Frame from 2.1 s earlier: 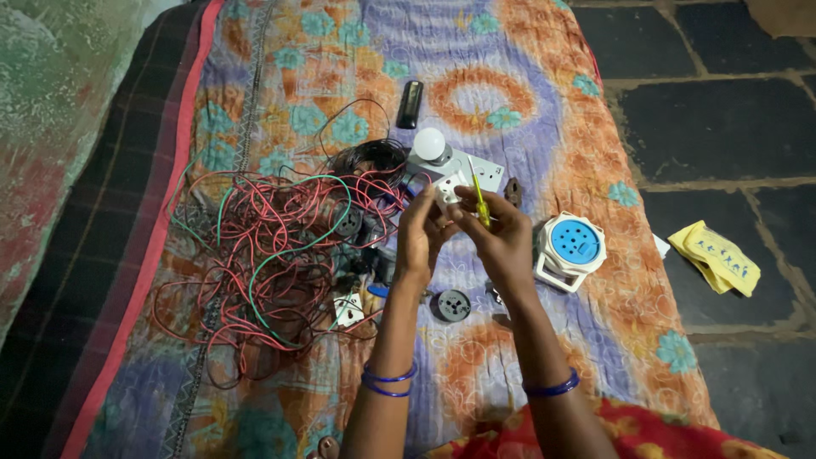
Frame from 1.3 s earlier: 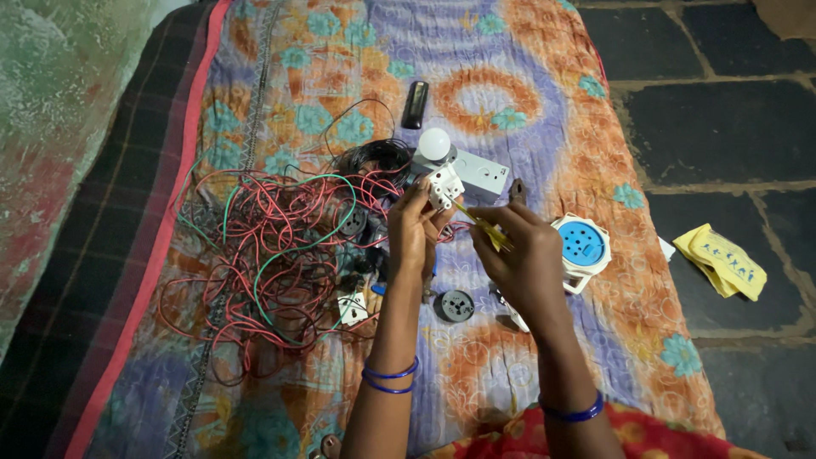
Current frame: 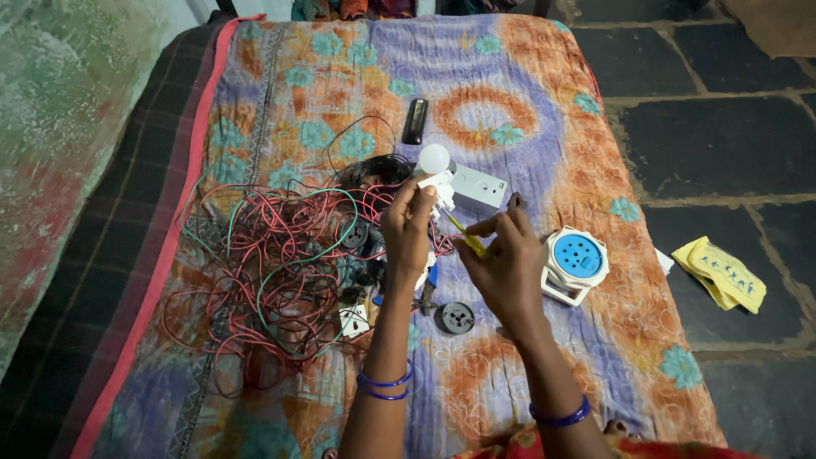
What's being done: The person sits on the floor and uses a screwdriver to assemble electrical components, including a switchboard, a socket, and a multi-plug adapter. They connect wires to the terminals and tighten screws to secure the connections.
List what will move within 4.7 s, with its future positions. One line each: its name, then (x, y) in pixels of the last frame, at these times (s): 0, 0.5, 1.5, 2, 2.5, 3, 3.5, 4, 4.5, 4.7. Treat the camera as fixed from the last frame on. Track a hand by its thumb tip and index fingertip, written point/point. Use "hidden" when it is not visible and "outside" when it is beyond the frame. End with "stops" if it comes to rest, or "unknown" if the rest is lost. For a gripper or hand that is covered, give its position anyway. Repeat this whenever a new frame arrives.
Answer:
yellow tester screwdriver: (469, 238) (467, 233) (471, 236) (457, 231) (497, 220) (508, 220) (535, 229) (521, 246) (514, 216) (520, 214)
white square socket module: (439, 191) (440, 188) (439, 193) (439, 191) (445, 203) (486, 206) (523, 209) (508, 225) (498, 196) (504, 194)
left hand: (428, 187)/(434, 172) (433, 188)/(435, 171) (434, 193)/(435, 184) (434, 189)/(437, 177) (443, 205)/(442, 189) (497, 241)/(497, 208) (512, 387)/(508, 339) unknown
right hand: (457, 241)/(476, 230) (454, 237)/(477, 230) (460, 234)/(464, 226) (467, 234)/(454, 232) (483, 221)/(477, 226) (502, 222)/(493, 221) (533, 216)/(520, 224) (523, 224)/(508, 230) (512, 205)/(505, 209) (516, 201)/(514, 208)

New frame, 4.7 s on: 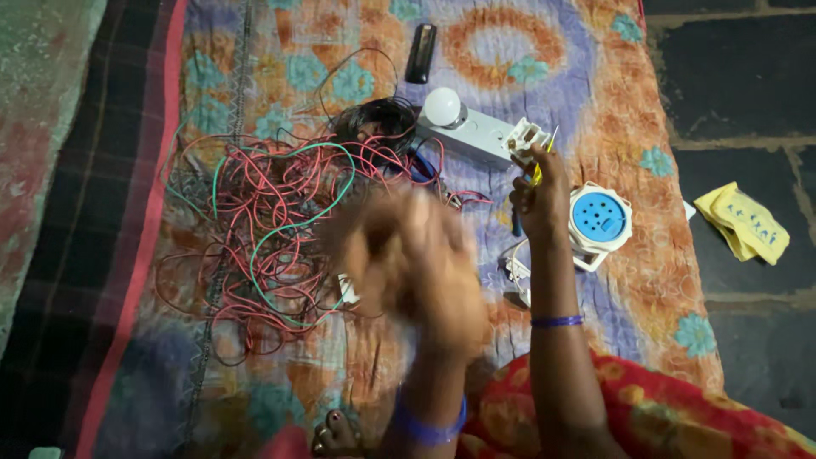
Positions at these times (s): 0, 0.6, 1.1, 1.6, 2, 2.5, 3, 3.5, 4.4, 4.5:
yellow tester screwdriver: (542, 163) (537, 144) (519, 132) (534, 135) (532, 136) (533, 138) (506, 200) (520, 147) (514, 129) (521, 125)
white square socket module: (525, 139) (511, 146) (501, 134) (496, 137) (491, 135) (492, 133) (496, 143) (493, 145) (491, 130) (487, 130)
left hand: (432, 232)/(406, 211) (492, 166)/(488, 152) (491, 166)/(481, 150) (491, 171)/(479, 156) (492, 175)/(480, 162) (498, 152)/(489, 129) (491, 149)/(492, 134) (477, 164)/(478, 142) (500, 189)/(495, 165) (497, 190)/(494, 166)
right hand: (540, 149)/(537, 155) (520, 149)/(524, 146) (496, 143)/(511, 120) (512, 146)/(523, 127) (519, 147)/(524, 137) (522, 148)/(527, 150) (504, 208)/(510, 214) (501, 159)/(509, 155) (503, 135)/(509, 126) (507, 135)/(514, 127)

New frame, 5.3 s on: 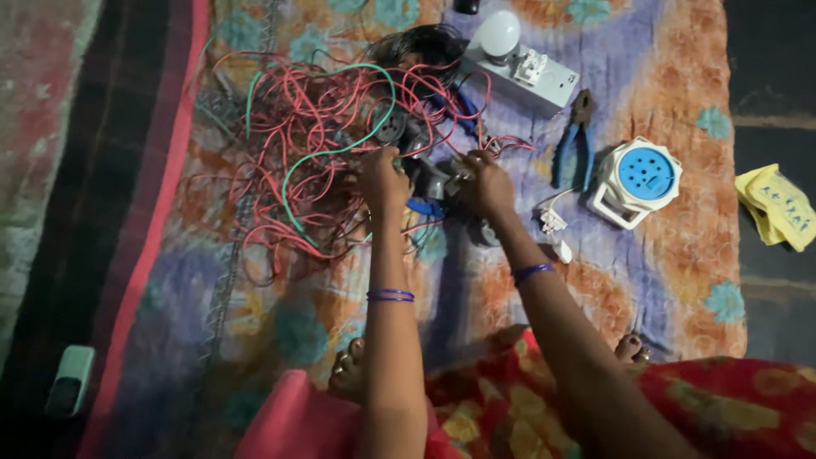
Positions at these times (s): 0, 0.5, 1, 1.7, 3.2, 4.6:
yellow tester screwdriver: (532, 138) (512, 181) (538, 196) (546, 175) (539, 185) (612, 123)
small white switch module: (485, 166) (495, 168) (524, 178) (514, 190) (515, 176) (584, 119)
small white two-pin socket module: (460, 180) (460, 180) (473, 189) (482, 157) (482, 155) (563, 114)
left hand: (398, 168)/(393, 152) (423, 171)/(423, 159) (470, 181)/(474, 181) (472, 152)/(472, 148) (483, 154)/(487, 147) (551, 129)/(558, 96)
right hand: (460, 183)/(463, 156) (509, 165)/(507, 179) (538, 178)/(523, 186) (522, 181)/(535, 180) (517, 193)/(522, 184) (594, 134)/(584, 131)

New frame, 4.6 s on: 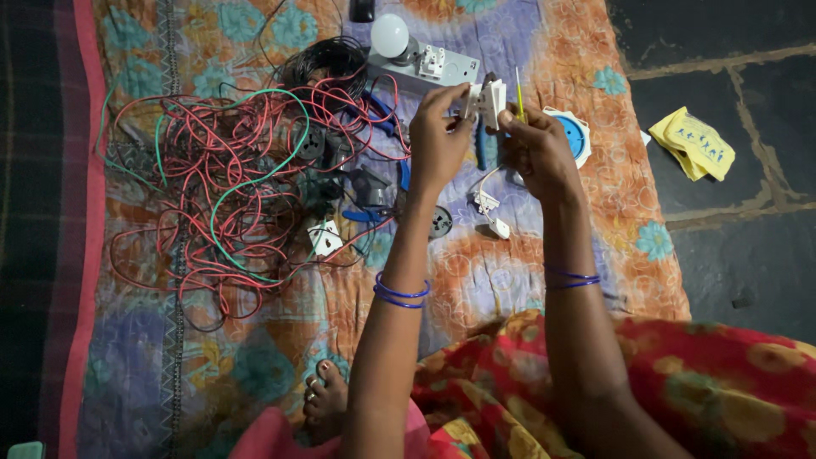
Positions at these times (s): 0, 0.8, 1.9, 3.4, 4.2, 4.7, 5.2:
yellow tester screwdriver: (520, 102) (547, 125) hidden (540, 133) (515, 140) (489, 144) (532, 133)
small white switch module: (495, 102) (544, 105) (431, 175) stops
small white two-pin socket module: (473, 101) (451, 161) (427, 157) (450, 139) (459, 145) (441, 145) (416, 147)
white plug with cord: (498, 228) (498, 228) hidden (513, 126) (484, 132) (463, 139) (434, 141)
left hand: (468, 117)/(467, 84) (450, 163)/(450, 149) (430, 157)/(424, 147) (443, 144)/(442, 134) (456, 152)/(455, 142) (443, 154)/(441, 143) (418, 152)/(411, 141)
right hand: (506, 115)/(497, 114) (553, 118)/(533, 126) (488, 233)/(503, 216) (517, 129)/(518, 140) (484, 139)/(489, 134) (461, 147)/(470, 140) (524, 130)/(533, 131)

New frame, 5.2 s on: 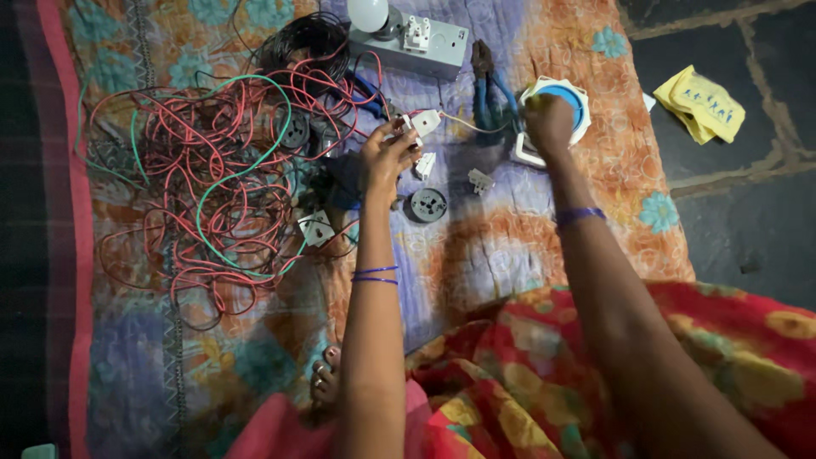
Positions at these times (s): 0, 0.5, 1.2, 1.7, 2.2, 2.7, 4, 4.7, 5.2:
yellow tester screwdriver: (533, 105) (503, 81) (536, 107) (560, 126) (564, 116) (570, 110) (543, 152) (559, 127) (528, 61)
small white two-pin socket module: (409, 129) (404, 136) (393, 131) (417, 101) (424, 98) (424, 97) (473, 118) (511, 118) (488, 78)
white plug with cord: (426, 122) (420, 128) (410, 127) (438, 96) (444, 91) (442, 89) (482, 126) (516, 129) (493, 74)
blue-handled pliers: (487, 83) (483, 69) (496, 58) stops
left hand: (411, 134)/(403, 122) (405, 141)/(398, 128) (397, 137)/(390, 126) (422, 106)/(412, 95) (428, 103)/(416, 90) (428, 102)/(415, 88) (482, 145)/(474, 99) (496, 112)/(502, 101) (485, 85)/(478, 89)
right hand: (524, 103)/(534, 103) (497, 92)/(506, 96) (541, 74)/(547, 68) (576, 109)/(585, 100) (585, 95)/(588, 92) (580, 102)/(589, 93) (547, 116)/(546, 106) (525, 140)/(531, 125) (502, 79)/(502, 56)

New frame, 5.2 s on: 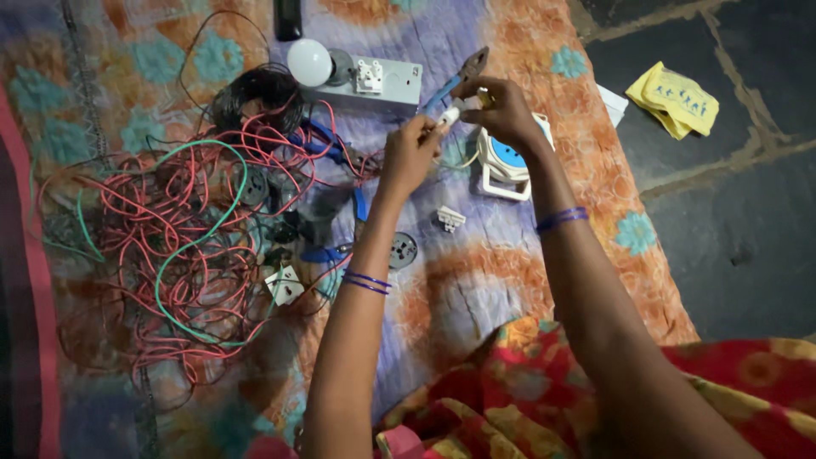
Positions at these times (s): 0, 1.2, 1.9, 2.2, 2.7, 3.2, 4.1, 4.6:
yellow tester screwdriver: (485, 98) (428, 44) (420, 53) (422, 55) (426, 94) (406, 124) (412, 131) (524, 89)
small white two-pin socket module: (446, 119) (402, 56) (400, 55) (400, 61) (393, 94) (386, 118) stops
white plug with cord: (451, 115) (401, 72) (398, 70) (398, 75) (392, 105) hidden hidden (388, 133)
left hand: (443, 128)/(438, 131) (398, 63)/(397, 66) (394, 65)/(392, 62) (397, 72)/(389, 62) (392, 93)/(388, 87) (380, 119)/(378, 113) (388, 128)/(382, 107) (391, 136)/(369, 115)
right hand: (461, 118)/(458, 95) (412, 58)/(413, 49) (410, 68)/(409, 52) (412, 73)/(412, 51) (404, 107)/(407, 93) (394, 136)/(400, 127) (403, 138)/(406, 130) (500, 98)/(506, 94)

